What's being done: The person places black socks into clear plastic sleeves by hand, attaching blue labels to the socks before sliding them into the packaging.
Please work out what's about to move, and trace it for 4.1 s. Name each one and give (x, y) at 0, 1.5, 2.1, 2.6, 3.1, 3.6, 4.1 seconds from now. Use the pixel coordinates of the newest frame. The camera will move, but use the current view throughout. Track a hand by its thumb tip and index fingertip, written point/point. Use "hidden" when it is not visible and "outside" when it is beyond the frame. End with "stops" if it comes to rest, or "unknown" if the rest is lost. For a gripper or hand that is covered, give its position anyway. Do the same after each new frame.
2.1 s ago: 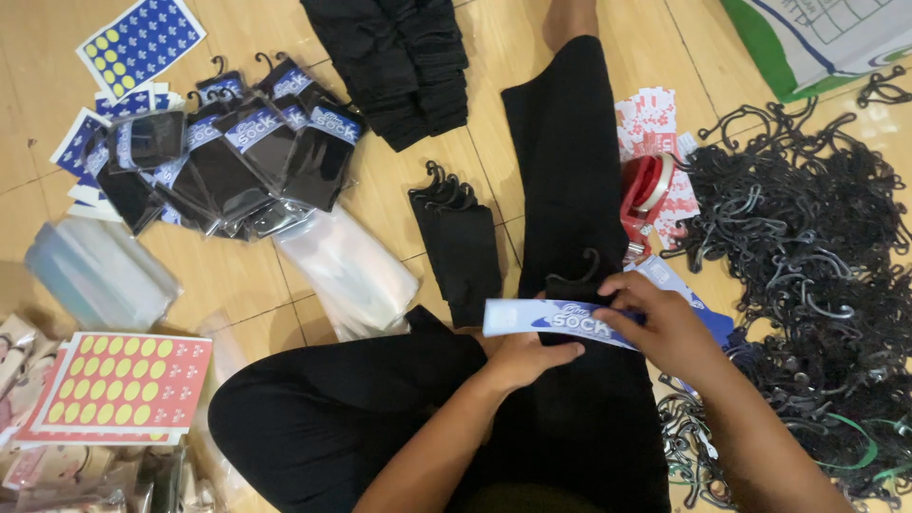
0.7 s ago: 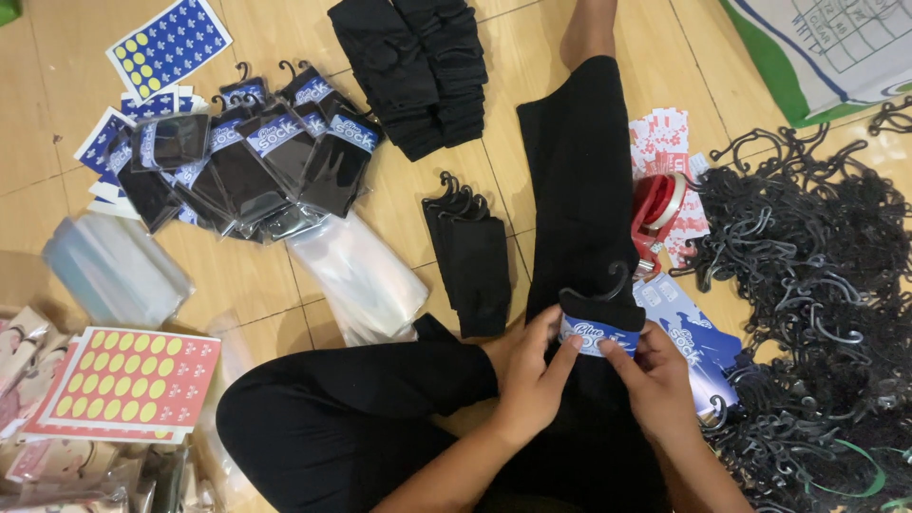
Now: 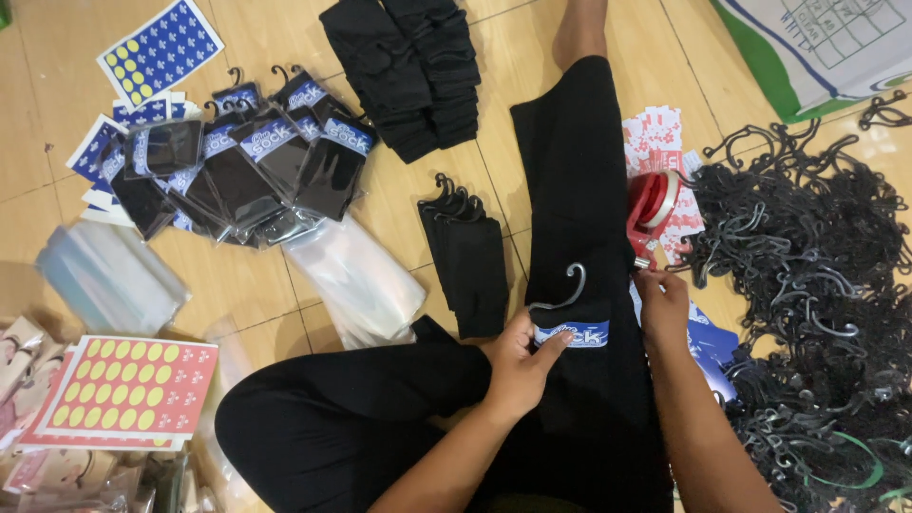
black sock pair with hook: (574, 382) (617, 327) (582, 398) (553, 384) (546, 390) (541, 369) (531, 349)
blue paper sock label: (573, 335) (615, 285) (568, 382) (536, 349) (533, 359) (540, 341) (508, 303)
clear plastic sleeve: hidden (350, 286) (450, 285) (459, 283) (491, 300) (525, 295) (494, 287)
left hand: (572, 336)/(565, 321) (326, 285)/(314, 294) (399, 271)/(396, 272) (483, 297)/(474, 263) (471, 291)/(474, 290) (534, 334)/(510, 298) (517, 333)/(507, 300)
right hand: (647, 273)/(640, 279) (627, 294)/(631, 283) (594, 401)/(582, 338) (552, 358)/(585, 283) (545, 365)/(561, 299) (552, 372)/(575, 306) (559, 377)/(556, 306)

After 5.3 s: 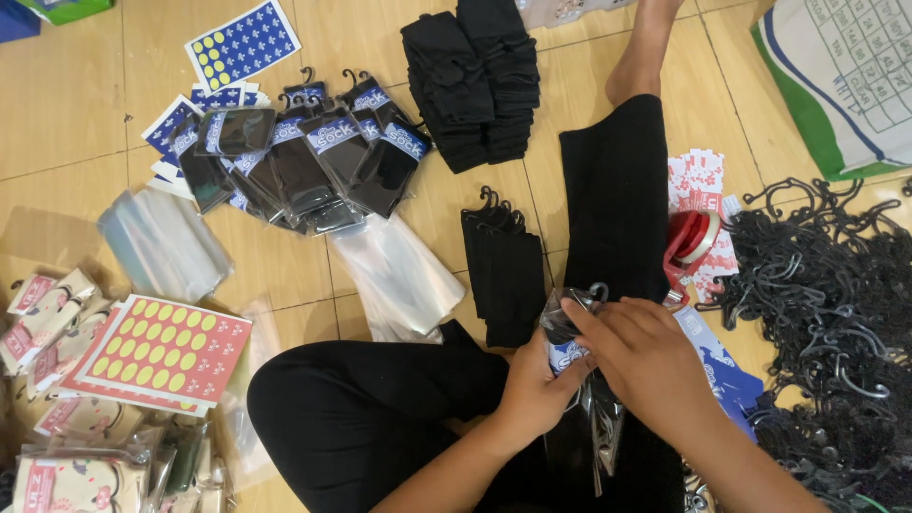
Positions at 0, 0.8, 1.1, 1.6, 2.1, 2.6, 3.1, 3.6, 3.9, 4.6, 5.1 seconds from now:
black sock pair with hook: (584, 392) (567, 363) (618, 399) (628, 419) (613, 400) (598, 395) (317, 173) stops
blue paper sock label: (570, 355) (566, 415) (616, 450) (649, 453) (639, 426) (628, 420) (304, 143) stops
clear plastic sleeve: (587, 385) (567, 339) (620, 385) (630, 412) (609, 397) (596, 387) (318, 176) stops
black sock pair with hook: (510, 285) (510, 285) (510, 285) (510, 285) (510, 285) (510, 285) (522, 294) (614, 392) (624, 387) (629, 391) (637, 401)
blue paper sock label: hidden hidden hidden hidden hidden hidden hidden hidden (725, 382) (724, 382) (643, 368)
left hand: (589, 361)/(580, 332) (564, 343)/(566, 320) (586, 339)/(603, 331) (591, 381)/(623, 379) (565, 379)/(579, 333) (557, 384)/(575, 326) (393, 268)/(352, 220) (603, 360)/(604, 338) (602, 330)/(588, 316) (634, 354)/(622, 329) (632, 389)/(624, 340)
right hand: (581, 345)/(572, 300) (607, 424)/(609, 408) (659, 345)/(641, 341) (643, 348)/(624, 375) (685, 308)/(676, 313) (577, 365)/(581, 294) (536, 262)/(539, 242) (612, 413)/(633, 344) (688, 432)/(672, 427) (713, 397)/(740, 399) (659, 376)/(665, 332)

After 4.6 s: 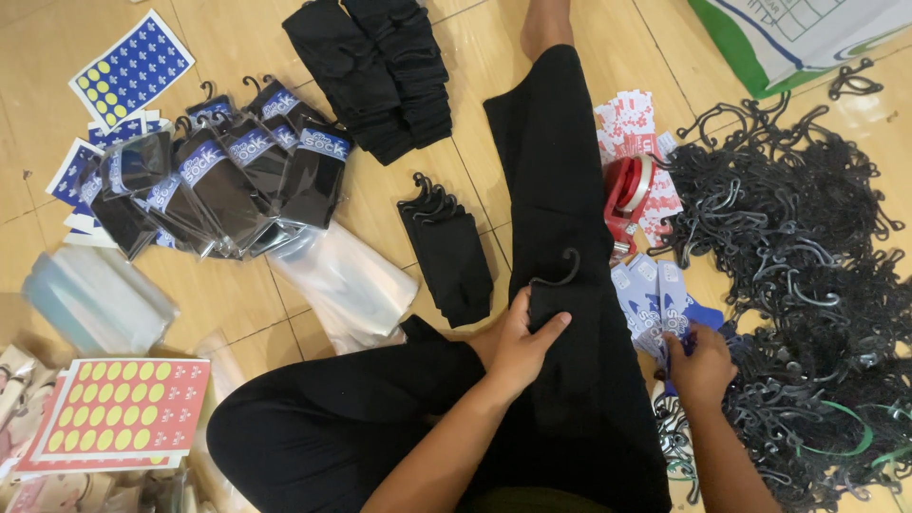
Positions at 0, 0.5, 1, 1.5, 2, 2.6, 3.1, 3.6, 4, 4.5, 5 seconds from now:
black sock pair with hook: (570, 356) (578, 365) (570, 366) (568, 373) (568, 378) (565, 361) (565, 373) (652, 326) (587, 314) (560, 389) (537, 387)
blue paper sock label: (673, 321) (579, 332) (565, 326) (563, 326) (566, 339) (564, 342) (561, 354) (655, 280) (590, 273) (552, 361) (541, 347)
clear plastic sleeve: hidden hidden hidden hidden hidden hidden hidden hidden (342, 287) (420, 295) (475, 285)
left hand: (573, 317)/(561, 294) (576, 352)/(564, 304) (562, 324)/(549, 314) (527, 322)/(526, 291) (559, 342)/(562, 328) (570, 371)/(556, 356) (570, 377)/(563, 378) (388, 288)/(368, 268) (322, 299)/(302, 313) (381, 288)/(369, 280) (445, 294)/(428, 265)
right hand: (666, 335)/(691, 332) (600, 334)/(599, 290) (580, 341)/(611, 313) (591, 335)/(592, 311) (583, 343)/(589, 318) (627, 259)/(620, 261) (586, 354)/(563, 301) (672, 277)/(642, 261) (606, 279)/(608, 262) (579, 365)/(570, 304) (564, 351)/(573, 300)

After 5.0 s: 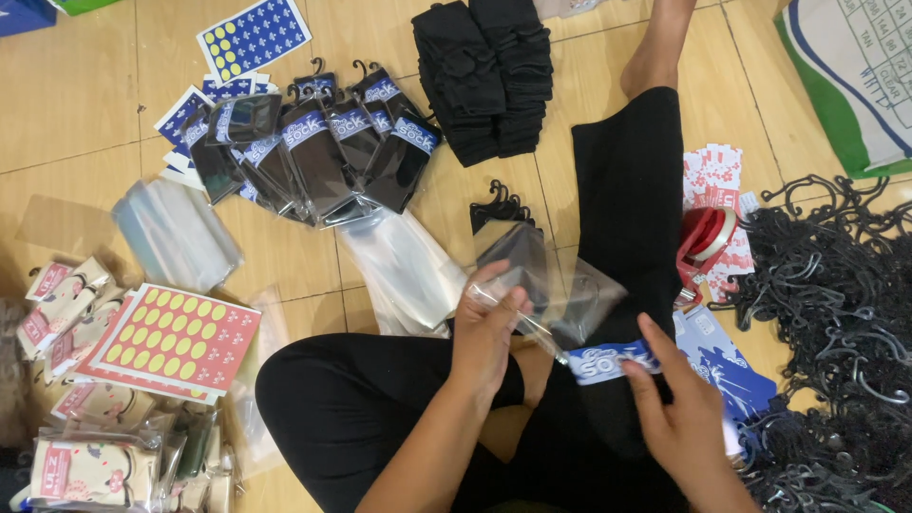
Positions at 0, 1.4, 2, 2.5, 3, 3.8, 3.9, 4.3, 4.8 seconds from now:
black sock pair with hook: (616, 392) (603, 381) (594, 370) (615, 365) (560, 354) (636, 409) (635, 415) (619, 402) (620, 382)
blue paper sock label: (613, 361) (564, 327) (587, 349) (615, 351) (560, 405) (660, 444) (662, 447) (652, 428) (658, 411)
clear plastic sleeve: (549, 292) (574, 338) (591, 370) (617, 360) (558, 332) (634, 402) (634, 408) (615, 401) (617, 377)
left hand: (519, 294)/(505, 264) (525, 314)/(566, 311) (595, 353)/(586, 332) (610, 378)/(609, 345) (556, 332)/(557, 324) (593, 375)/(631, 379) (592, 381)/(629, 374) (565, 377)/(588, 325) (588, 363)/(599, 304)
right hand: (628, 373)/(647, 325) (599, 398)/(595, 381) (605, 340)/(646, 258) (673, 285)/(664, 284) (587, 457)/(587, 433) (665, 360)/(652, 371) (657, 361)/(631, 355) (699, 305)/(693, 311) (604, 351)/(597, 286)

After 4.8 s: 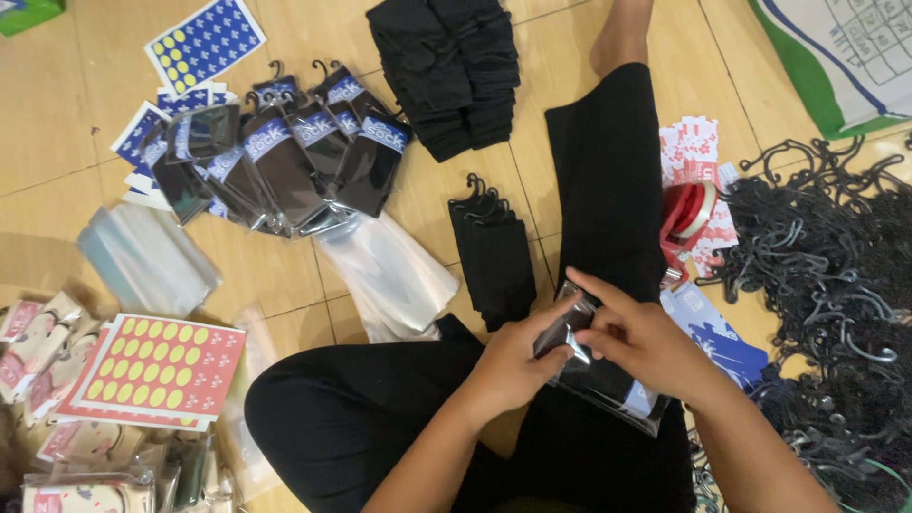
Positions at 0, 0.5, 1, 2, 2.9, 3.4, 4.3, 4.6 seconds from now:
black sock pair with hook: (604, 368) (294, 170) (306, 167) stops
blue paper sock label: (643, 395) (276, 140) (299, 129) stops
clear plastic sleeve: (601, 362) (296, 174) (307, 171) stops
black sock pair with hook: (499, 271) (492, 269) (577, 350) (595, 367) (609, 369) (605, 373) (608, 373) (607, 380)
blue paper sock label: hidden hidden (704, 340) (706, 342) (621, 332) (610, 337) (604, 335) (604, 344)
left hand: (569, 354)/(576, 292) (347, 254)/(282, 197) (570, 343)/(571, 319) (604, 340)/(590, 302) (605, 354)/(603, 332) (609, 336)/(581, 311) (571, 343)/(557, 307) (602, 347)/(604, 328)
right hand: (586, 339)/(574, 274) (500, 234)/(501, 211) (581, 362)/(592, 317) (688, 364)/(714, 357) (652, 347)/(654, 330) (627, 333)/(661, 315) (629, 347)/(634, 333) (620, 351)/(625, 333)

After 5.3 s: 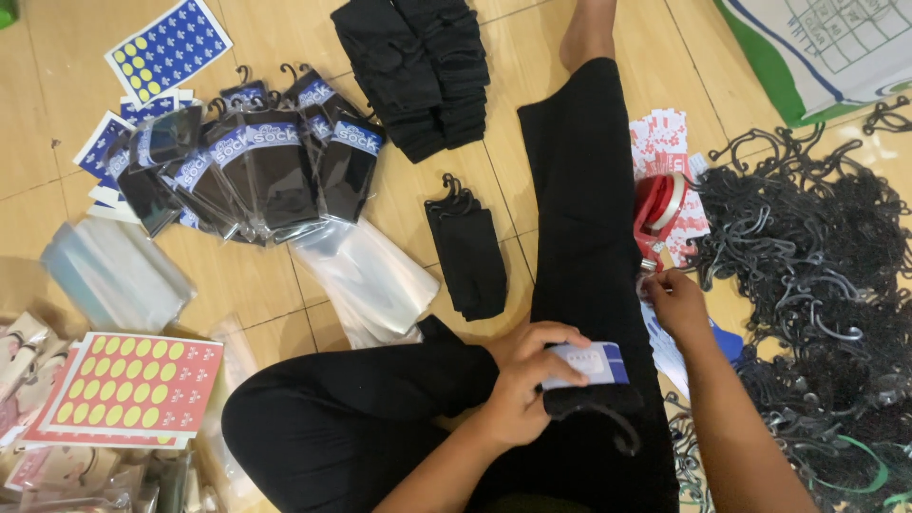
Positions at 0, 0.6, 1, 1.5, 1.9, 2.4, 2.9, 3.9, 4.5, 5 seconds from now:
black sock pair with hook: (587, 385) (567, 366) (628, 336) (616, 351) (585, 395) (555, 377) (545, 359) (564, 373) (562, 367) (530, 355)
blue paper sock label: (584, 365) (611, 318) (622, 298) (605, 320) (564, 373) (551, 346) (537, 327) (515, 320) (517, 321) (509, 301)
clear plastic sleeve: hidden hidden (364, 282) (397, 283) (472, 296) (527, 265) (519, 290) (536, 329) (544, 342) (527, 353)
left hand: (590, 396)/(581, 387) (555, 391)/(540, 340) (348, 289)/(339, 300) (380, 284)/(370, 266) (436, 274)/(428, 275) (542, 318)/(517, 274) (534, 328)/(523, 303) (491, 310)/(523, 308) (485, 308)/(510, 314) (516, 321)/(511, 292)
right hand: (651, 282)/(648, 288) (584, 378)/(585, 361) (631, 305)/(644, 295) (624, 327)/(640, 274) (594, 378)/(575, 327) (563, 351)/(590, 297) (552, 363)/(576, 300) (601, 426)/(596, 409) (615, 415)/(592, 407) (605, 364)/(601, 348)

